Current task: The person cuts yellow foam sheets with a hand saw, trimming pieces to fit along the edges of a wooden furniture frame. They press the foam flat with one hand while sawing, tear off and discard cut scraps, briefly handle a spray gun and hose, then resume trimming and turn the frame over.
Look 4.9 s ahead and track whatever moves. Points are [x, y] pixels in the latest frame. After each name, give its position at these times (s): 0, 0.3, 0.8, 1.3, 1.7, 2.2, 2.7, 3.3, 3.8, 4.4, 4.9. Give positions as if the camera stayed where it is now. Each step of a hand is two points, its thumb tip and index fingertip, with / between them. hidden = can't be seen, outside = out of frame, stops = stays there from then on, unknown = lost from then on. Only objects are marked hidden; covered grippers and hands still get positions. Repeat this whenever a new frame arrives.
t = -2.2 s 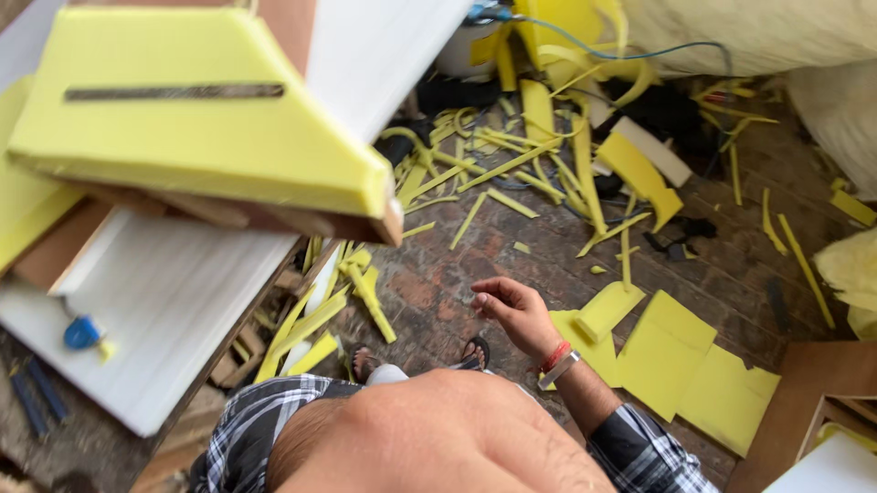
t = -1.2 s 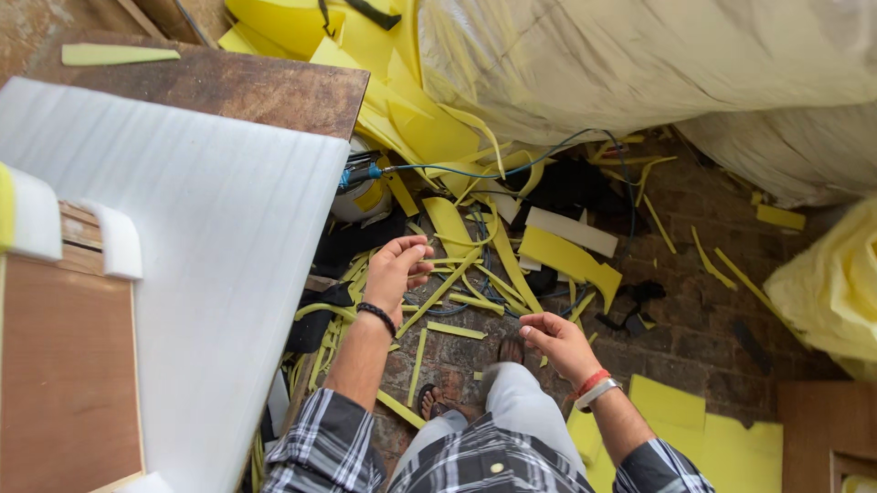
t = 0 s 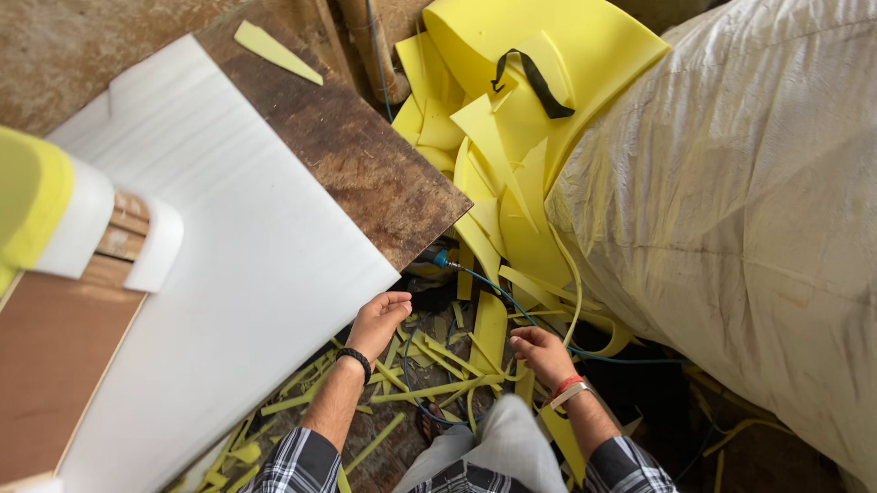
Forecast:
tapered yellow foam sheet: [488, 144] [488, 144] [489, 148] [485, 152] [523, 168] [560, 147] [152, 456] [153, 473] outside outside outside
left hand: [406, 307]/[407, 300] [431, 269]/[432, 262] [466, 205]/[458, 196] [470, 222]/[464, 223] [472, 221]/[474, 218] [466, 355]/[441, 323] outside outside outside outside outside
right hand: [514, 341]/[511, 335] [522, 302]/[523, 301] [532, 248]/[538, 247] [522, 242]/[529, 254] [545, 214]/[543, 210] [494, 234]/[499, 203] outside outside outside outside outside

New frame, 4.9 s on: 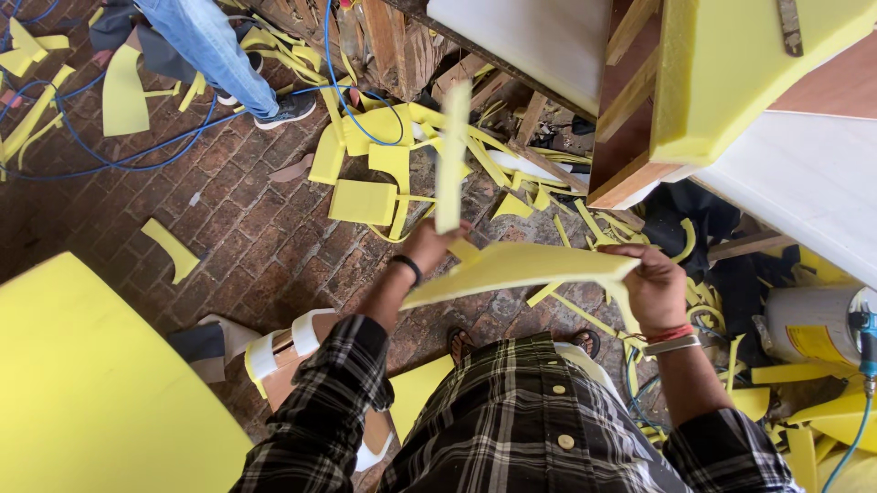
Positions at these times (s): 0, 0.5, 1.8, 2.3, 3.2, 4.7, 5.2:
tapered yellow foam sheet: [521, 267] [524, 226] [525, 191] [529, 199] [483, 169] [482, 168] [512, 159]
long thin yellow foam strip: [451, 171] [351, 248] [456, 294] stops
left hand: [458, 234]/[464, 234] [320, 219]/[269, 194] [555, 165]/[549, 150] [557, 163]/[554, 148] [563, 208]/[568, 195] [613, 173]/[599, 185] [611, 162]/[614, 144]
right hand: [618, 265]/[615, 250] [598, 262]/[599, 249] [561, 215]/[558, 215] [562, 213]/[557, 215] [543, 219]/[537, 230] [574, 207]/[559, 202] [693, 114]/[669, 122]

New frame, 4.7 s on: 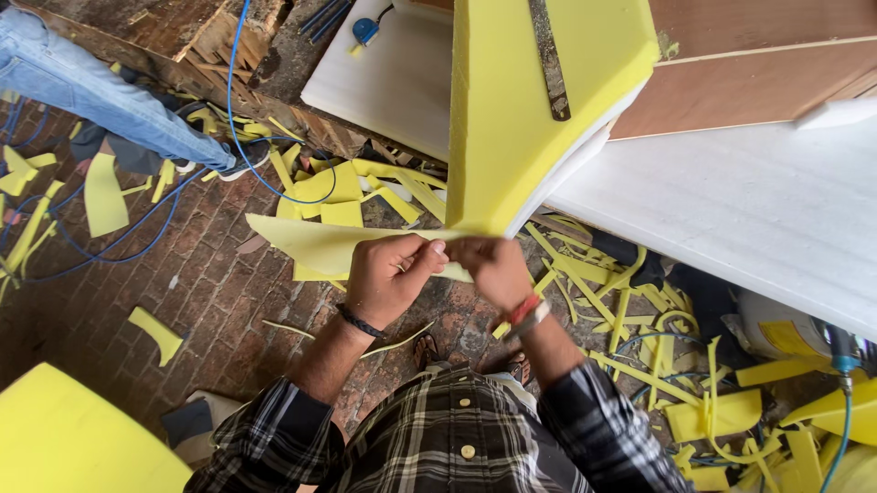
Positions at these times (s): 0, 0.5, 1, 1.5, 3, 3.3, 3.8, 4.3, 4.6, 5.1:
tapered yellow foam sheet: [343, 249] [353, 243] [364, 252] [366, 211] [402, 259] [399, 259] [373, 215] [416, 270] [418, 265] [424, 261]
metal hand saw blade: [548, 55] [548, 55] [554, 44] [582, 190] [616, 239] [603, 187] [551, 194] [530, 239] [481, 270] [457, 253]
left hand: [443, 243]/[442, 252] [450, 229]/[451, 210] [459, 261]/[460, 256] [439, 234]/[436, 224] [423, 200]/[418, 199] [379, 172]/[386, 172] [477, 218]/[470, 217] [450, 205]/[426, 163] [447, 218]/[435, 166] [440, 221]/[440, 156]
right hand: [462, 258]/[450, 255] [536, 161]/[524, 169] [588, 111]/[589, 105] [634, 240]/[631, 222] [654, 244]/[650, 237] [633, 266]/[636, 249] [581, 289]/[581, 271] [557, 321]/[572, 288] [530, 335]/[539, 309] [504, 295]/[506, 284]

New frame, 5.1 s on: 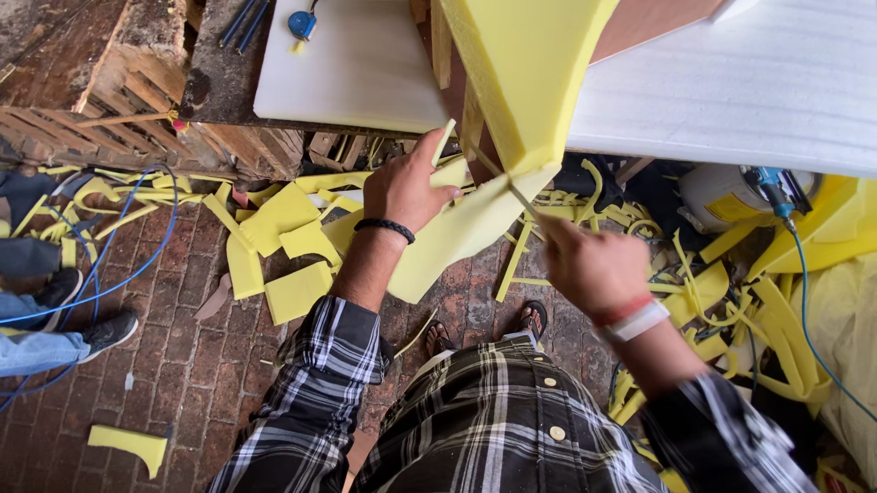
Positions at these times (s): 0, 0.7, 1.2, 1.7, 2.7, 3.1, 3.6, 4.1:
tapered yellow foam sheet: [452, 236] [435, 224] [426, 228] [400, 249] [467, 260] [453, 261] [454, 273] [443, 283]
metal hand saw blade: [521, 199] [510, 219] [506, 232] [502, 241] [487, 247] [483, 240] [501, 240] hidden
left hand: [455, 191]/[438, 127] [400, 156]/[387, 95] [355, 171]/[331, 117] [313, 165]/[298, 155] [471, 274]/[462, 281] [440, 265]/[432, 263] [431, 264]/[423, 258] [420, 271]/[409, 263]
right hand: [554, 233]/[549, 224] [547, 255]/[537, 245] [533, 257]/[528, 248] [529, 276]/[526, 259] [527, 288]/[522, 289] [519, 277]/[513, 277] [520, 255]/[513, 256] [531, 245]/[526, 248]

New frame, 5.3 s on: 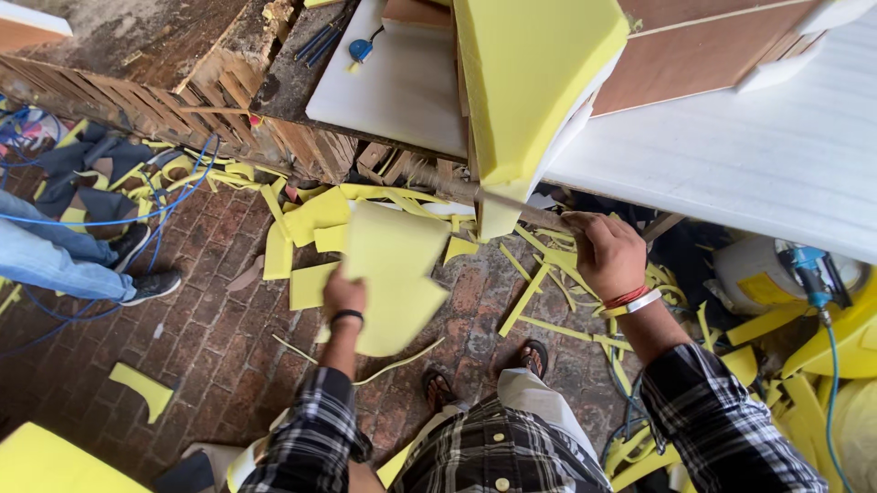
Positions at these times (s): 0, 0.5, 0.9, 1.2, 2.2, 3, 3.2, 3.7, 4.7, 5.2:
tapered yellow foam sheet: [391, 274] [321, 306] [397, 317] [418, 288] [461, 270] [412, 335] [357, 378] outside [362, 446] [370, 353]
metal hand saw blade: [510, 204] [481, 193] [484, 188] [475, 190] [514, 181] [418, 252] [368, 309] [308, 396] [316, 331] [514, 222]
left hand: [362, 276]/[344, 257] [305, 320]/[290, 304] [372, 299]/[352, 275] [410, 272]/[408, 253] [473, 198]/[469, 199] [352, 330]/[353, 341] [318, 403]/[320, 412] outside [322, 423]/[323, 413] [454, 276]/[438, 245]
right hand: [573, 225]/[564, 215] [565, 190]/[550, 187] [562, 180]/[545, 175] [577, 185]/[562, 182] [584, 225]/[584, 215] [493, 277]/[487, 270] [442, 305]/[437, 299] [368, 359]/[361, 355] [391, 328]/[385, 324] [544, 295]/[541, 290]

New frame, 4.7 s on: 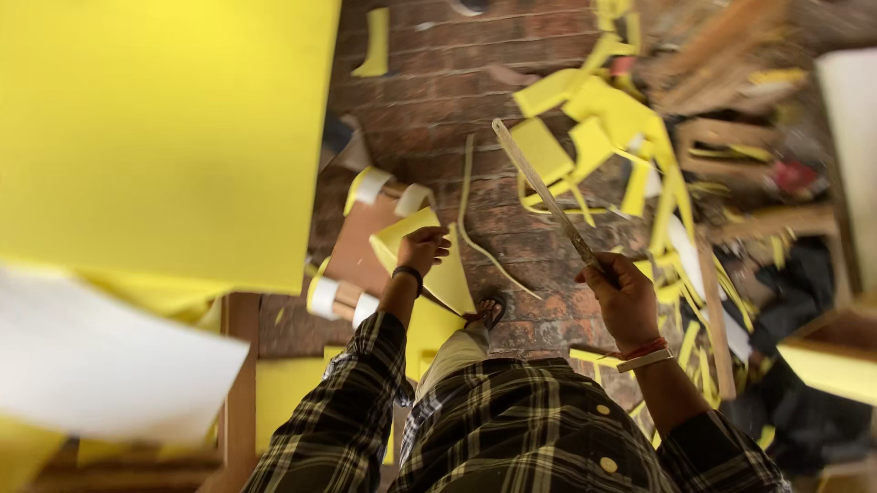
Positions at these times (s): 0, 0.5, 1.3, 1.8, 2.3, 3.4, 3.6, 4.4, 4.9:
tapered yellow foam sheet: [428, 274] [517, 244] stops
metal hand saw blade: [547, 199] [796, 366] [858, 382] [842, 301] [840, 313] [871, 410] [829, 385] [829, 411] [819, 401]
left hand: [442, 235]/[448, 230] [687, 319]/[713, 286] [790, 327]/outside [745, 291]/[788, 257] [754, 312]/[792, 289] [753, 354]/[725, 347] [752, 350]/[784, 324] [815, 334]/[869, 276] [793, 325]/[861, 267]
right hand: [590, 273]/[587, 264] [721, 427]/[724, 421] [831, 473]/[812, 461] outside outside [820, 485]/[808, 476] [799, 469]/[786, 461] [790, 490]/[777, 482] [784, 487]/[772, 480]

